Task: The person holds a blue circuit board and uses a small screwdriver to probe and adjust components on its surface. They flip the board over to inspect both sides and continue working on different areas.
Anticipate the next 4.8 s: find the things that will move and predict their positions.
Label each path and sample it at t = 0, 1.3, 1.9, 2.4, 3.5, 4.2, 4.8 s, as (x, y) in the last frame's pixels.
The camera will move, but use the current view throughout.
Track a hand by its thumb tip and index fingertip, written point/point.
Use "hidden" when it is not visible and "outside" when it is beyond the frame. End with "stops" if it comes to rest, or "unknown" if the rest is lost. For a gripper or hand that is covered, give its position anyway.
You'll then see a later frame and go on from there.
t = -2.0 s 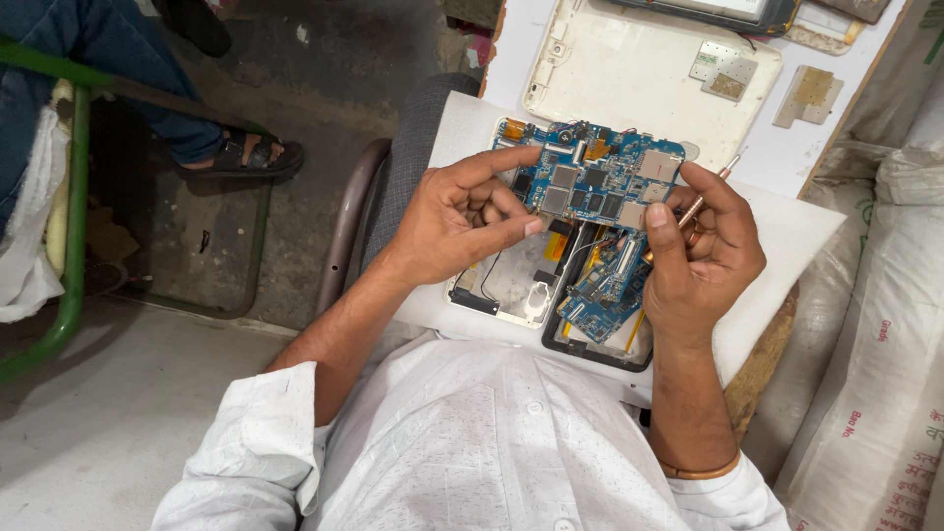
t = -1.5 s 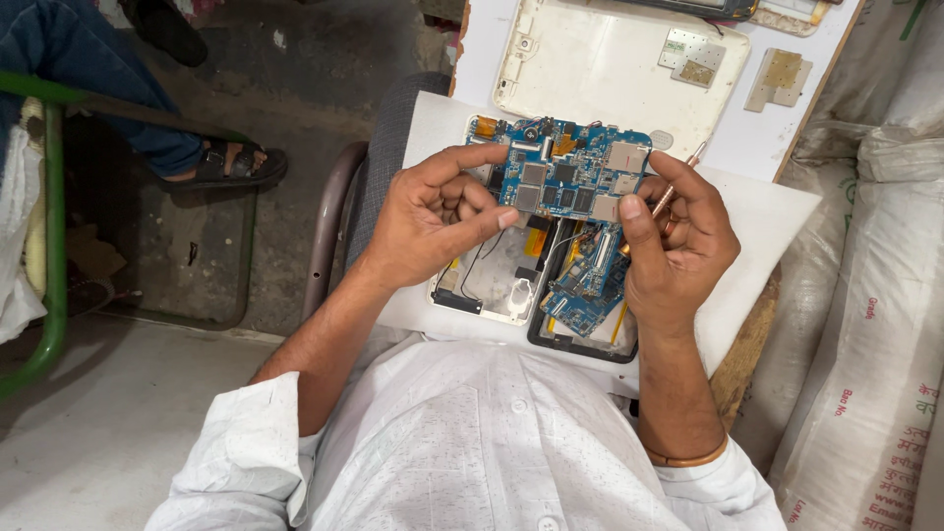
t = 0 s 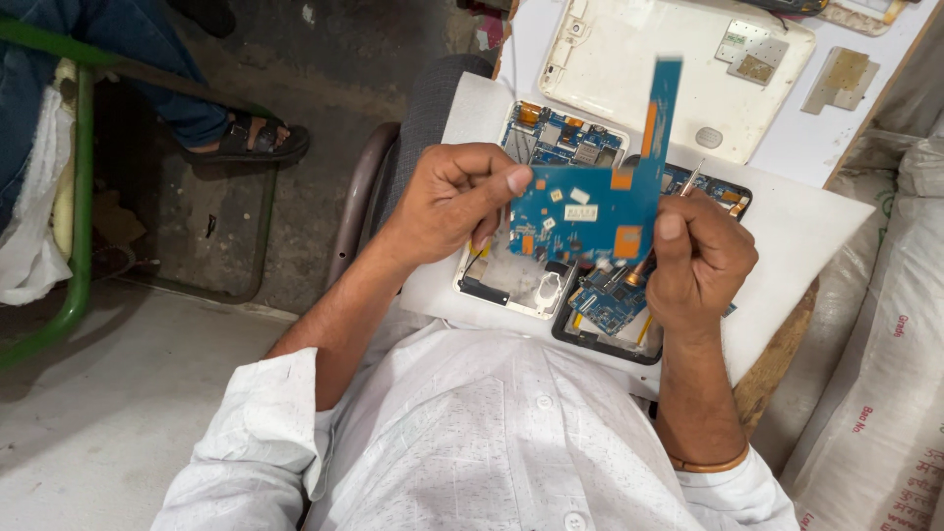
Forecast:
blue L-shaped circuit board: (587, 209) (613, 249) (596, 196) (590, 184) (583, 183) (574, 191) (577, 195)
small copper-coloured screwdriver: (659, 233) hidden (671, 218) (666, 219) (655, 227) stops
left hand: (519, 173)/(519, 203) (566, 227)/(571, 221) (535, 192)/(538, 186) (531, 177)/(534, 178) (573, 195)/(546, 171) (553, 183)/(557, 174) (576, 207)/(562, 177)
right hand: (664, 211)/(650, 212) (690, 220)/(653, 222) (666, 198)/(654, 210) (633, 217)/(638, 211) (616, 228)/(630, 214) (616, 226)/(626, 223) (613, 230)/(626, 224)

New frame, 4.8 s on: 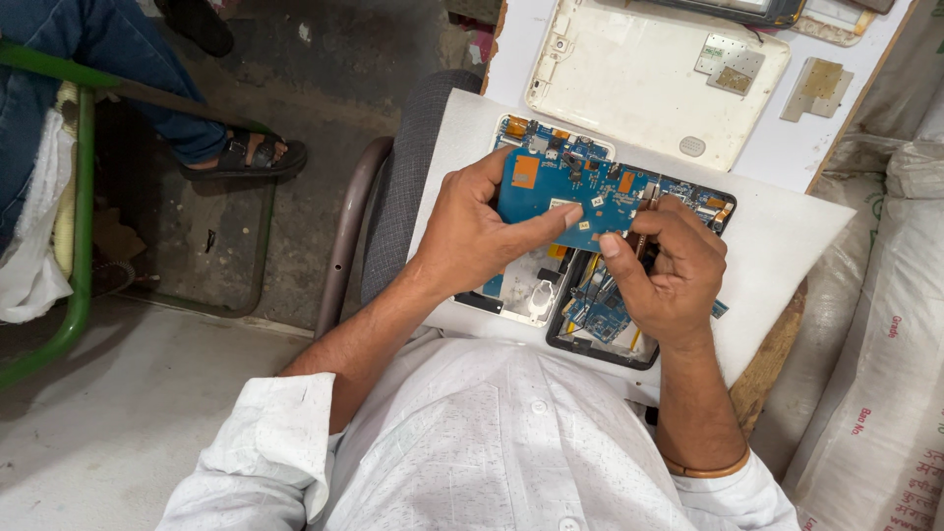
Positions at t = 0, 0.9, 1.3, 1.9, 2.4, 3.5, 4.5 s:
blue L-shaped circuit board: (569, 202) (565, 198) (553, 186) (582, 187) (591, 197) (582, 189) (582, 191)
small copper-coloured screwdriver: (643, 236) (643, 228) (679, 226) (716, 272) (645, 273) (650, 258) (633, 260)
left hand: (568, 214)/(555, 184) (540, 197)/(542, 190) (526, 184)/(545, 168) (547, 209)/(559, 185) (554, 221)/(566, 202) stops
right hand: (606, 235)/(619, 229) (610, 227)/(618, 228) (664, 221)/(672, 183) (699, 265)/(675, 228) (599, 242)/(611, 236) (607, 228)/(619, 224) (595, 232)/(604, 226)

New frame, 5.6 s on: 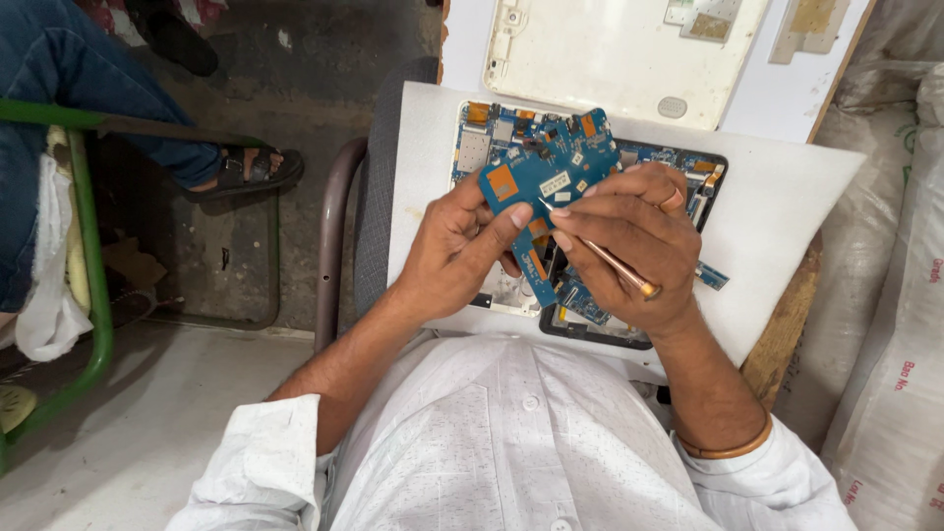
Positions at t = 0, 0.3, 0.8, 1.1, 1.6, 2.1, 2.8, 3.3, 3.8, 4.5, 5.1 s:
blue L-shaped circuit board: (553, 180) (546, 186) (538, 186) (537, 193) (538, 199) (545, 197) (549, 199) (551, 203) (553, 201) (532, 181) (530, 178)
small copper-coloured screwdriver: (599, 249) (631, 242) (623, 238) (611, 237) (610, 235) (635, 232) (652, 218) (635, 224) (638, 219) (623, 246) (610, 251)
left hand: (521, 215)/(534, 190) (529, 208)/(536, 184) (517, 198)/(529, 191) (514, 200)/(528, 190) (515, 206)/(529, 196) (533, 228)/(534, 202) (540, 234)/(537, 202) (544, 237)/(543, 206) (546, 236)/(545, 208) (485, 181)/(515, 181) (473, 169)/(513, 178)
right hand: (555, 231)/(561, 225) (597, 219)/(601, 205) (585, 219)/(590, 215) (574, 223)/(582, 218) (572, 222)/(581, 217) (599, 217)/(598, 215) (610, 204)/(603, 198) (587, 210)/(589, 205) (586, 207)/(587, 204) (588, 233)/(591, 216) (576, 243)/(579, 222)

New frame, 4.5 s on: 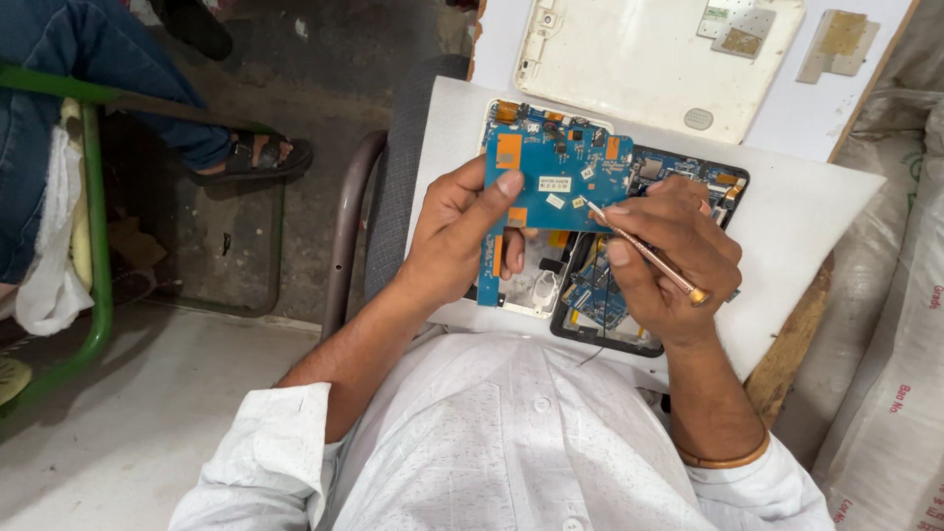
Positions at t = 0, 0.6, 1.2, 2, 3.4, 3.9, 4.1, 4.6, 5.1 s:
blue L-shaped circuit board: (556, 181) (554, 179) (555, 183) (548, 187) (548, 229) (559, 218) (551, 219) (549, 211) (546, 211)
small copper-coloured screwdriver: (645, 251) (630, 255) (631, 252) hidden (787, 301) (635, 287) (630, 281) (610, 268) (603, 265)
left hand: (510, 178)/(538, 181) (498, 166)/(536, 178) (505, 169)/(540, 187) (521, 198)/(530, 188) (552, 255)/(550, 230) (551, 227)/(552, 202) (542, 226)/(541, 196) (538, 218)/(538, 182) (535, 218)/(533, 196)
right hand: (611, 236)/(614, 219) (597, 245)/(601, 225) (600, 234)/(599, 222) (723, 241)/(686, 221) (879, 284)/(736, 289) (591, 254)/(609, 251) (593, 257)/(606, 250) (591, 249)/(597, 246) (584, 246)/(590, 244)

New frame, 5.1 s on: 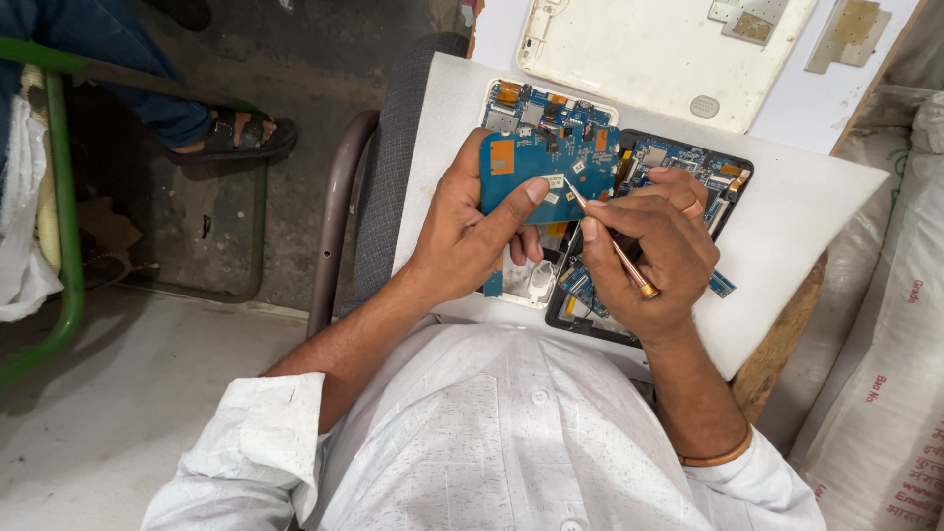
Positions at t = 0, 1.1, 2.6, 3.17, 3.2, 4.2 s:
small copper-coloured screwdriver: (609, 237) (611, 231) (605, 243) (626, 237) (626, 237) (643, 227)
left hand: (537, 183)/(534, 161) (533, 177)/(533, 155) (510, 157)/(541, 161) (510, 158)/(538, 161) (510, 158)/(537, 162) (518, 161)/(530, 132)
right hand: (588, 216)/(596, 214) (586, 213)/(595, 208) (576, 234)/(586, 224) (604, 218)/(611, 215) (602, 218)/(611, 214) (621, 215)/(625, 198)

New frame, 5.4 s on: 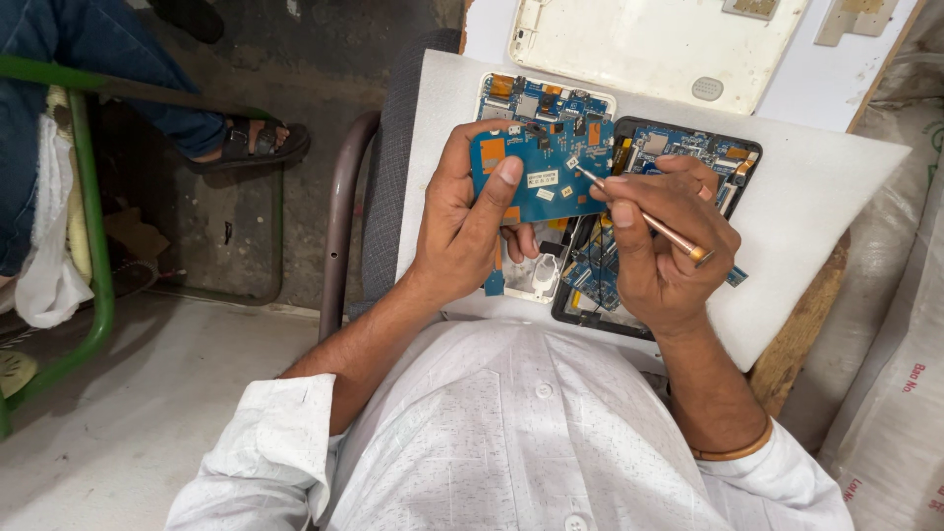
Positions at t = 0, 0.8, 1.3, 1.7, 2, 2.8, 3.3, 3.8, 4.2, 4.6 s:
small copper-coloured screwdriver: (640, 212) (630, 217) (666, 220) (660, 193) (655, 192) (651, 218) (647, 215) (651, 205) stops
left hand: (512, 165)/(520, 137) (521, 174)/(524, 142) (518, 172)/(525, 143) (517, 173)/(526, 146) (512, 170)/(527, 142) (496, 157)/(513, 132) (495, 155)/(513, 130) (497, 164)/(513, 137) (501, 167)/(514, 141) (503, 169)/(516, 144)
right hand: (618, 199)/(611, 188) (598, 197)/(601, 189) (639, 198)/(634, 183) (631, 187)/(637, 163) (628, 187)/(632, 165) (615, 214)/(622, 202) (614, 210)/(619, 192) (625, 200)/(625, 184) (622, 200)/(626, 177) (628, 196)/(629, 175)

